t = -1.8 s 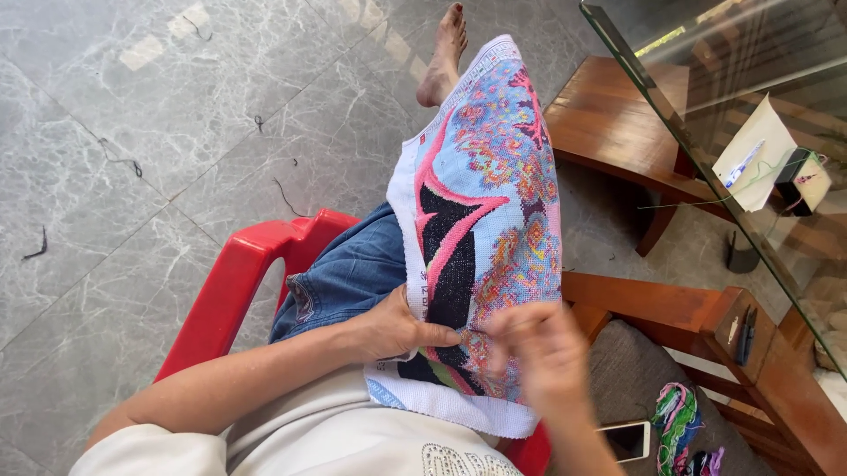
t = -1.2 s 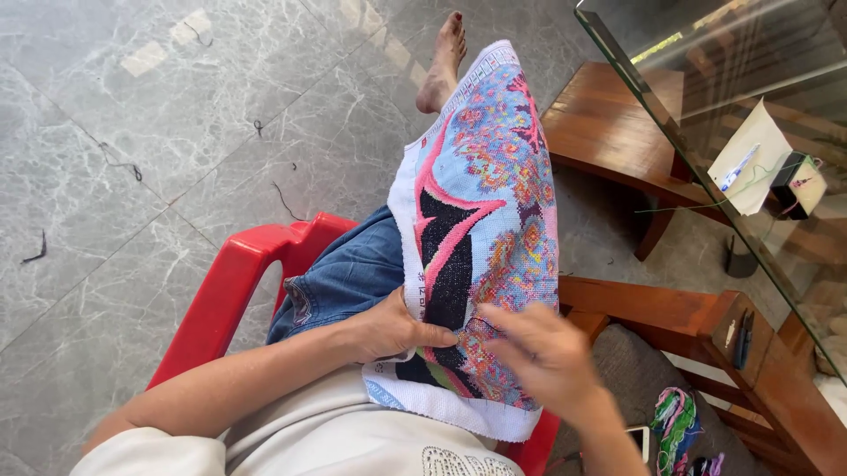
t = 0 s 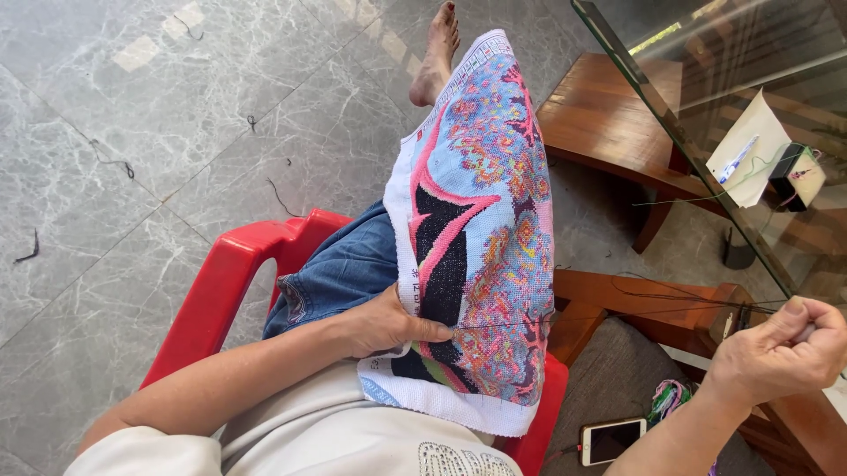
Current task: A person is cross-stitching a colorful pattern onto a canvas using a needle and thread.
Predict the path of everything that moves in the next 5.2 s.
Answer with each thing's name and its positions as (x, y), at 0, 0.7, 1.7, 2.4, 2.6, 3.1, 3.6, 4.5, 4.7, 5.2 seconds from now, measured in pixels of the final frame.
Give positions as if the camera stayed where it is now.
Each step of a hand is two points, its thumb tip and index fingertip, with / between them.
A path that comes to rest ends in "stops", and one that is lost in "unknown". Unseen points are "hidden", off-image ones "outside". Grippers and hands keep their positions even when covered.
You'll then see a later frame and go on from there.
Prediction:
colorful cross-stitch canvas: (474, 238) (475, 238) (481, 236) (479, 236) (479, 236) (491, 237) stops
needle with black thread: (635, 307) (603, 293) (512, 315) (529, 304) stops
left hand: (451, 336)/(467, 288) (453, 338)/(469, 289) (464, 341)/(482, 295) (460, 341)/(477, 291) (460, 340)/(476, 292) (484, 342)/(493, 303) (482, 341)/(490, 307) stops
right hand: (811, 302)/(795, 306) (733, 266)/(742, 262) (502, 324)/(504, 321) (549, 299)/(552, 300) (552, 294)/(555, 296) (518, 360)/(511, 355) (496, 349)/(499, 335) (498, 340)/(494, 327) (500, 336)/(498, 324) (500, 349)/(500, 335)

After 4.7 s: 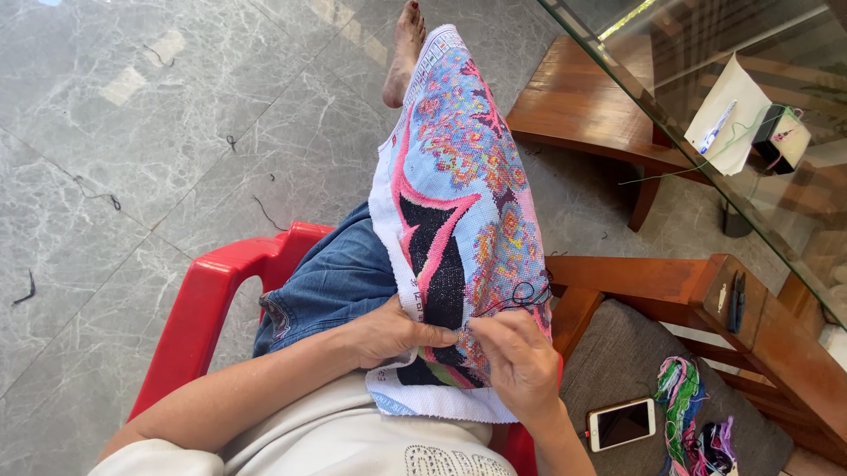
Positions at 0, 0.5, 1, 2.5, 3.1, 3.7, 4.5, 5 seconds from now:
right hand: (481, 332)/(477, 321) (482, 346)/(481, 332) (488, 346)/(478, 332) (476, 343)/(478, 330) stops

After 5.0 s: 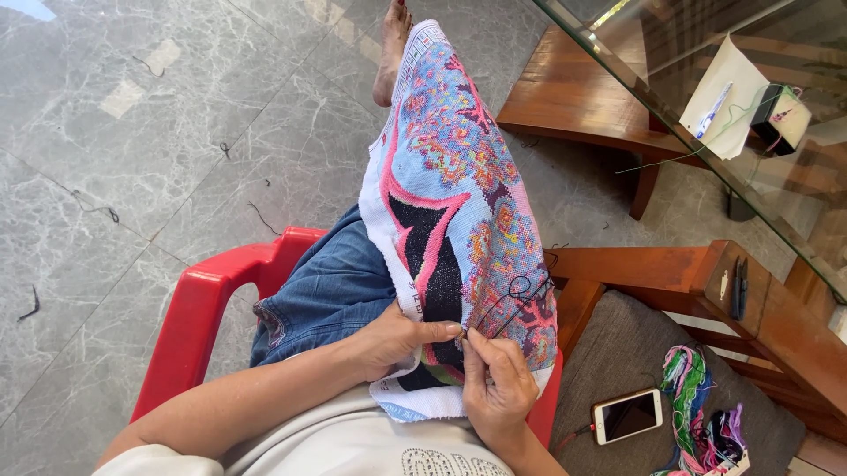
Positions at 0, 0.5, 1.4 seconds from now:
left hand: (459, 332)/(460, 298) (458, 331)/(464, 314) (459, 336)/(465, 305)

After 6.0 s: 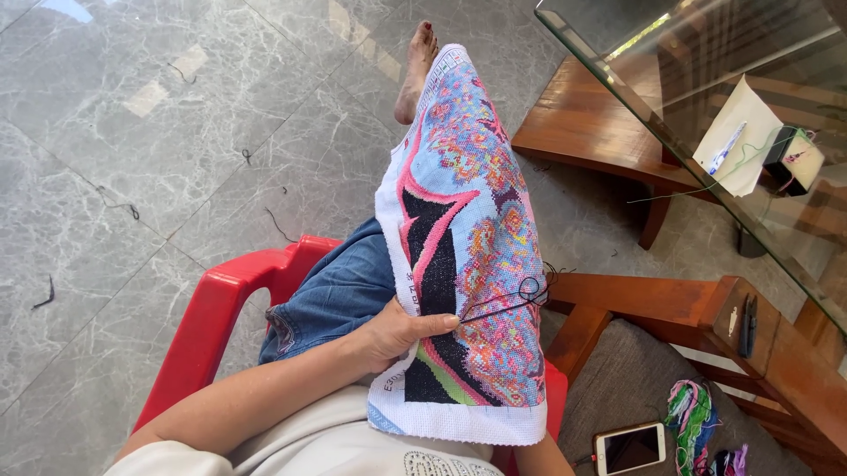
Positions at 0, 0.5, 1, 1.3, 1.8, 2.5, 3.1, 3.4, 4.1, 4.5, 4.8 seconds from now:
needle with black thread: hidden hidden (520, 301) (478, 315) (548, 274) (467, 323) (464, 325) (457, 321) (504, 311) (505, 308) (511, 306)
left hand: (466, 319)/(467, 290) (464, 323)/(465, 291) (462, 337)/(467, 290) (467, 334)/(469, 294) (464, 333)/(465, 294) (459, 335)/(464, 292) stops

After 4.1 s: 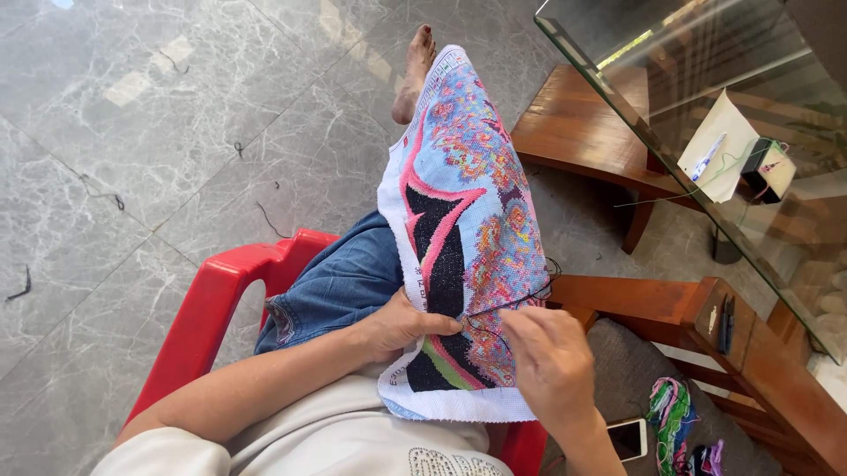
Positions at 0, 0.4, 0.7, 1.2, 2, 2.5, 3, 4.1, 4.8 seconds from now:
needle with black thread: (506, 304) (506, 302) (512, 301) (493, 311) (517, 314) hidden hidden (465, 333) (531, 305)
left hand: (460, 330)/(465, 291) (458, 331)/(463, 291) (458, 331)/(462, 297) (458, 332)/(464, 294) (454, 331)/(464, 292) (460, 331)/(466, 298) (437, 326)/(443, 290) (429, 326)/(453, 304) (447, 331)/(458, 291)
right hand: (503, 328)/(503, 312) (487, 318)/(477, 300) (472, 324)/(474, 310) (503, 307)/(498, 304) (658, 314)/(661, 298) unknown

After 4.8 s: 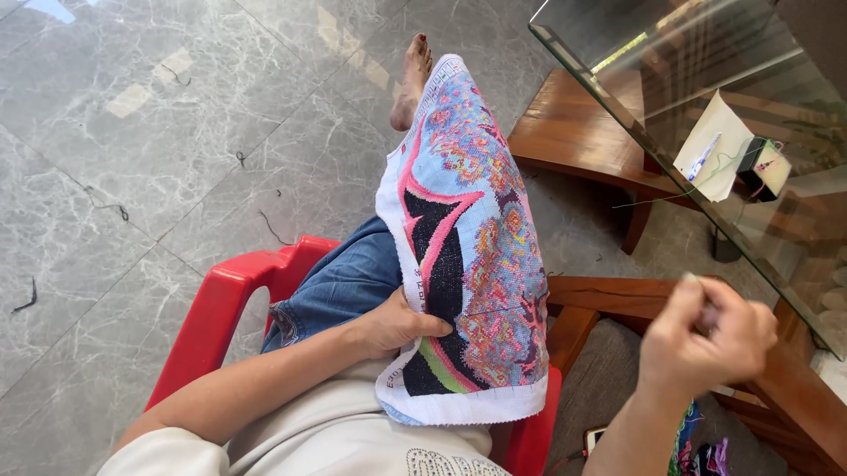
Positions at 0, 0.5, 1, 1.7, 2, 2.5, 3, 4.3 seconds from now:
needle with black thread: (532, 303) (514, 300) stops
left hand: (450, 331)/(460, 291) (464, 326)/(475, 289) (467, 330)/(476, 299) (473, 333)/(477, 303) (470, 335)/(477, 307) (471, 335)/(479, 305) (472, 333)/(477, 303) (468, 328)/(476, 304)
right hand: (690, 283)/(687, 290) (483, 328)/(494, 316) (486, 339)/(485, 325) (492, 341)/(490, 326) (488, 340)/(488, 326) (489, 338)/(485, 326) (488, 336)/(485, 326) (483, 337)/(486, 330)

